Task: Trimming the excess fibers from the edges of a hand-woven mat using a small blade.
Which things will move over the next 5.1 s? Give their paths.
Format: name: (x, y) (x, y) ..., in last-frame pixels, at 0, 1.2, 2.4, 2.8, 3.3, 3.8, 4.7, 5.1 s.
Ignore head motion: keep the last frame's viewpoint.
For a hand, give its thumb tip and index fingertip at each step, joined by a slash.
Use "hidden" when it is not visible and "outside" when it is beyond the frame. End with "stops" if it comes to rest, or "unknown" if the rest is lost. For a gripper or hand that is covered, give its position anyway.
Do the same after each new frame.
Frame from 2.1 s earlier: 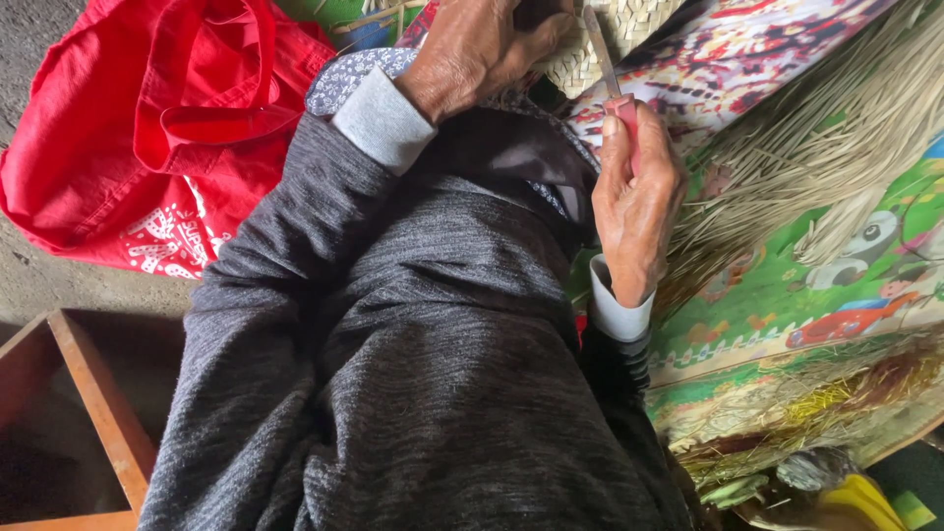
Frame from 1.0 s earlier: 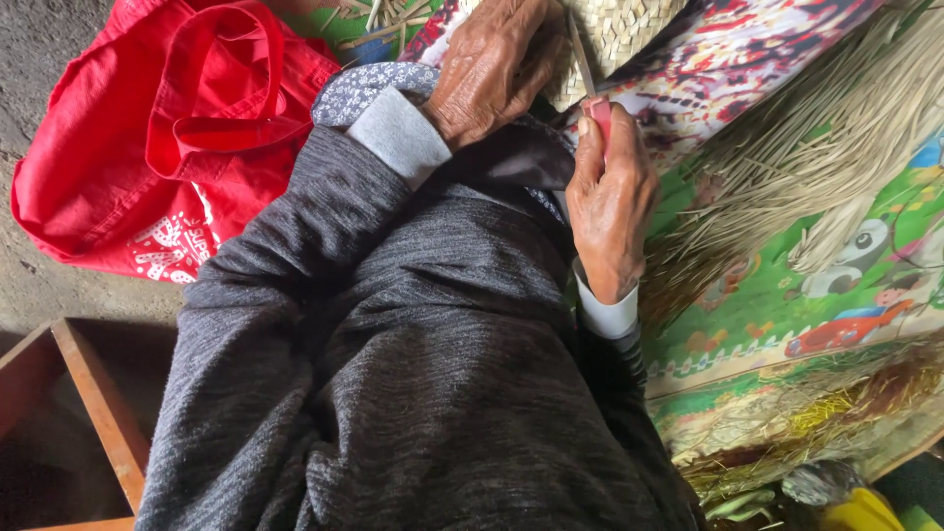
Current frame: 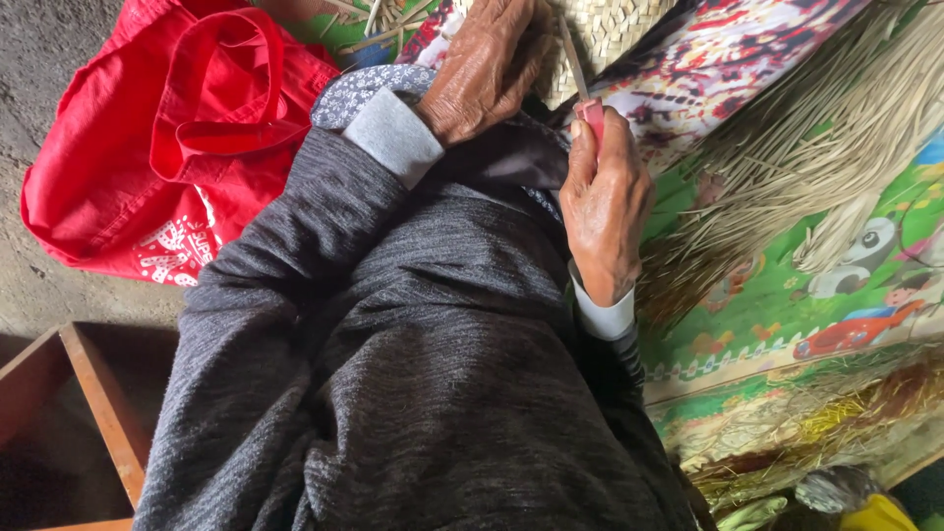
small knife with pink handle: (586, 100) (594, 92) (604, 86) (662, 80) (643, 50) (649, 53) (622, 84) (600, 119)
woven straw mat: (597, 35) (575, 19) (593, 14) (590, 12) (581, 15) (587, 17) (599, 25) (604, 30)
right hand: (584, 123)/(584, 113) (598, 118)/(588, 110) (605, 116)/(599, 104) (591, 91)/(600, 81) (572, 68)/(592, 93) (579, 67)/(598, 99) (616, 107)/(607, 105) (604, 137)/(585, 140)

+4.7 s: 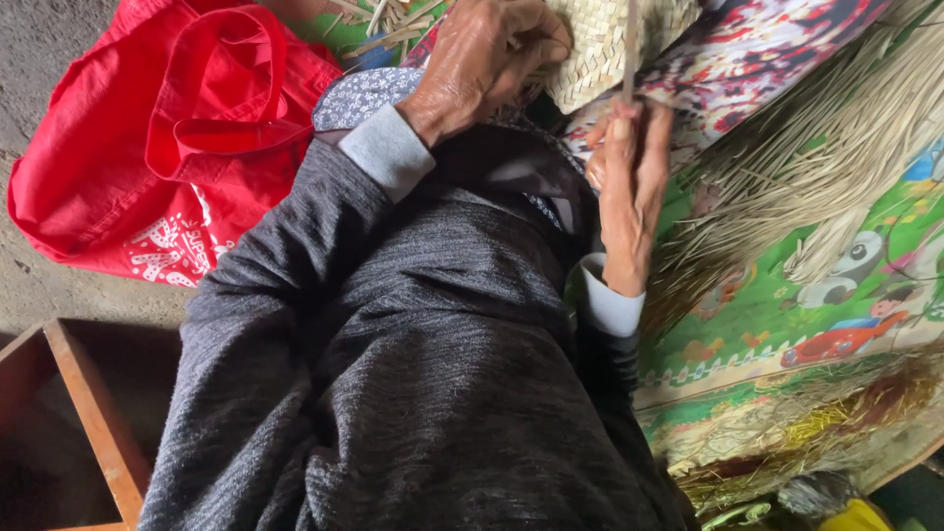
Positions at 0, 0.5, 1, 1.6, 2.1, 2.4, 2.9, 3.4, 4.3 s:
small knife with pink handle: (627, 97) (603, 131) (599, 126) (600, 123) (595, 118) (585, 97) stops
woven straw mat: (605, 38) (611, 43) (610, 40) (610, 41) (609, 29) (593, 6) (596, 3) (596, 13) (601, 32)
left hand: (566, 48)/(558, 57) (567, 48)/(555, 68) (564, 47)/(553, 63) (565, 45)/(552, 60) (561, 45)/(549, 57) (557, 57)/(546, 65) (479, 10)/(489, 10) (491, 14)/(495, 8) (549, 78)/(552, 36)
right hand: (621, 120)/(611, 118) (607, 149)/(587, 151) (602, 142)/(584, 145) (605, 138)/(586, 144) (595, 137)/(589, 136) (586, 120)/(579, 116) (601, 116)/(585, 122) (600, 115)/(576, 125) (597, 112)/(574, 119)

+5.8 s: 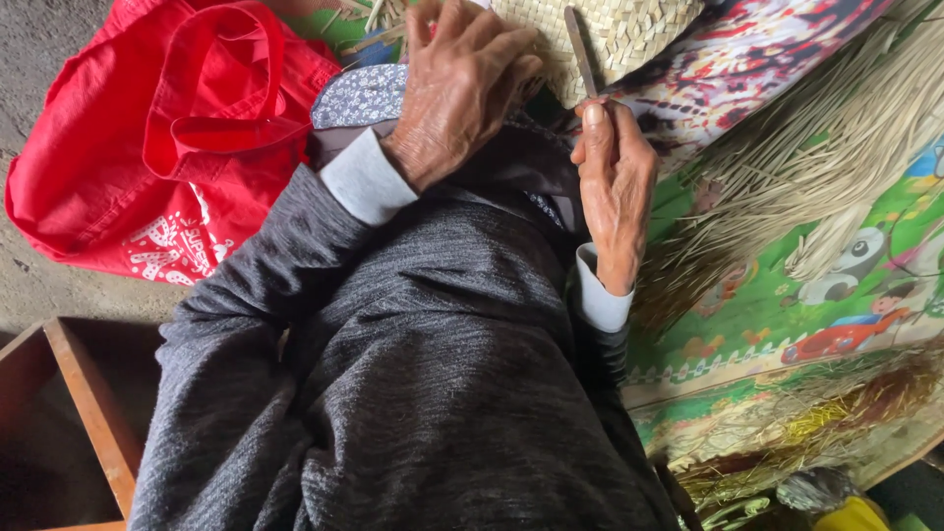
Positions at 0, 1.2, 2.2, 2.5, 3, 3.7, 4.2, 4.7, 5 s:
small knife with pink handle: (593, 94) (593, 94) (597, 115) (588, 117) (586, 115) (580, 99) (583, 92) (581, 92) (607, 93)
left hand: (540, 56)/(531, 33) (538, 78)/(561, 41) (556, 57)/(553, 60) (550, 53)/(546, 53) (553, 48)/(541, 56) (552, 57)/(543, 71) (476, 12)/(484, 14) (473, 23)/(460, 4) (533, 69)/(539, 60)
right hand: (599, 111)/(576, 116) (598, 112)/(575, 117) (601, 131)/(579, 139) (591, 133)/(571, 139) (590, 133)/(572, 137) (580, 116)/(574, 117) (583, 112)/(576, 113) (582, 112)/(568, 116) (566, 113)/(598, 108)

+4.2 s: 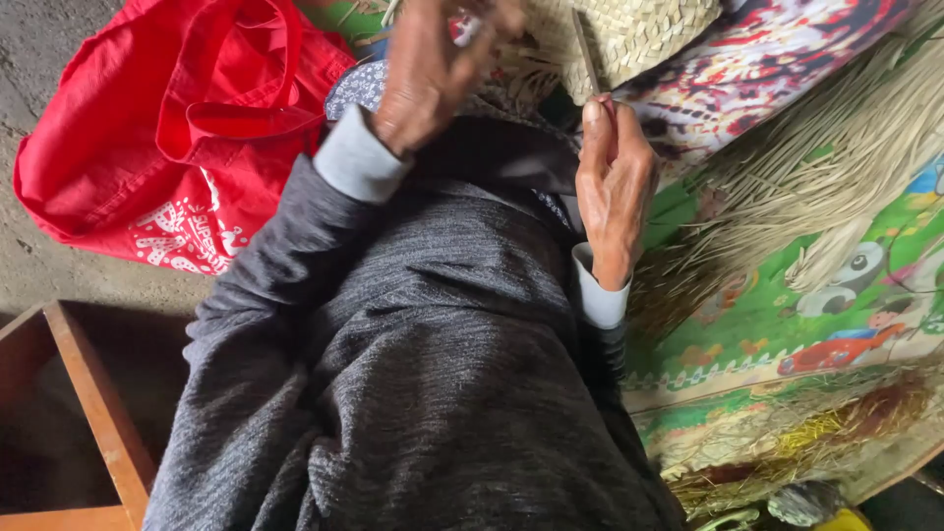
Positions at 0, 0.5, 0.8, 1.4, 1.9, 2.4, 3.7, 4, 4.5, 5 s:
small knife with pink handle: (597, 91) (596, 91) (622, 93) (676, 78) (697, 85) (694, 85) (640, 108) (588, 138) (594, 128) (597, 121)
left hand: (498, 7)/(505, 9) (491, 20)/(479, 0) (549, 67)/(556, 58) (572, 59)/(555, 47) (573, 46)/(591, 27) (585, 68)/(578, 42) (548, 55)/(544, 57) (550, 57)/(545, 57) (552, 55)/(545, 54) (557, 54)/(538, 63)
right hand: (597, 111)/(589, 112) (597, 110)/(582, 115) (581, 111)/(612, 107) (619, 93)/(652, 85) (630, 101)/(651, 111) (625, 95)/(648, 109) (633, 131)/(615, 127) (592, 154)/(579, 151) (602, 142)/(583, 166) (603, 134)/(586, 160)

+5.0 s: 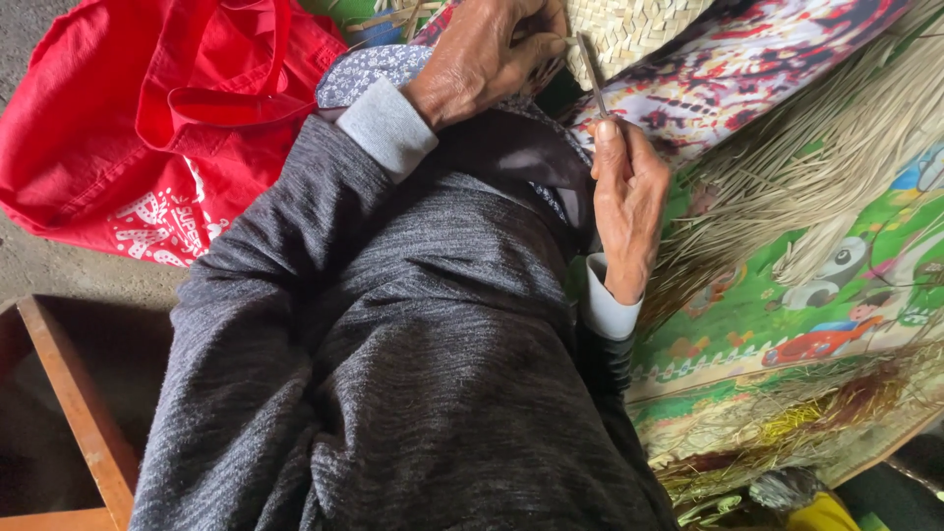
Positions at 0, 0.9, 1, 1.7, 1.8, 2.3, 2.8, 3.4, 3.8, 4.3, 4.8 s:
small knife with pink handle: (605, 114) (595, 83) (602, 80) (838, 9) (859, 20) (881, 32) (876, 34) (833, 5) (783, 47) (713, 92) (688, 82)
woven straw mat: (622, 27) outside outside outside outside outside outside outside outside outside outside
right hand: (612, 127)/(592, 154) (570, 107)/(584, 103) (566, 105)/(599, 100) (754, 4)/(761, 37) (774, 4)/(779, 40) (793, 16)/(801, 32) (780, 24)/(780, 57) outside (734, 25)/(727, 109) (671, 79)/(680, 142) (657, 70)/(664, 115)

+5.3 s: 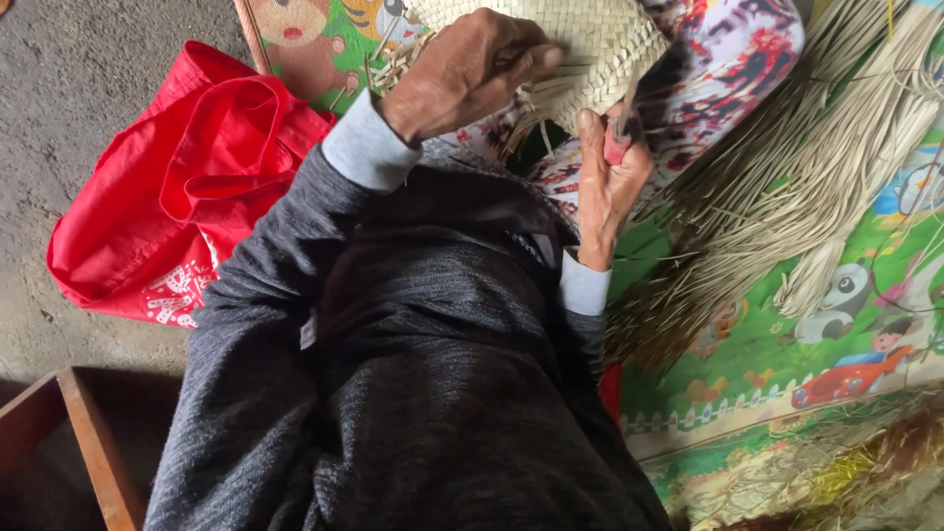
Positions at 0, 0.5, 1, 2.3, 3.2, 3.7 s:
small knife with pink handle: (621, 127) (609, 132) (575, 141) (607, 156) (588, 132) (587, 130)
woven straw mat: (578, 47) (574, 50) (564, 49) (582, 77) (580, 82) (578, 83)
left hand: (560, 58)/(554, 65) (563, 72)/(560, 66) (536, 90)/(543, 70) (557, 76)/(554, 91) (553, 80)/(540, 98) (554, 80)/(539, 102)
right hand: (587, 118)/(614, 167) (580, 121)/(599, 163) (559, 127)/(575, 130) (590, 182)/(598, 167) (581, 158)/(599, 136) (585, 155)/(585, 145)

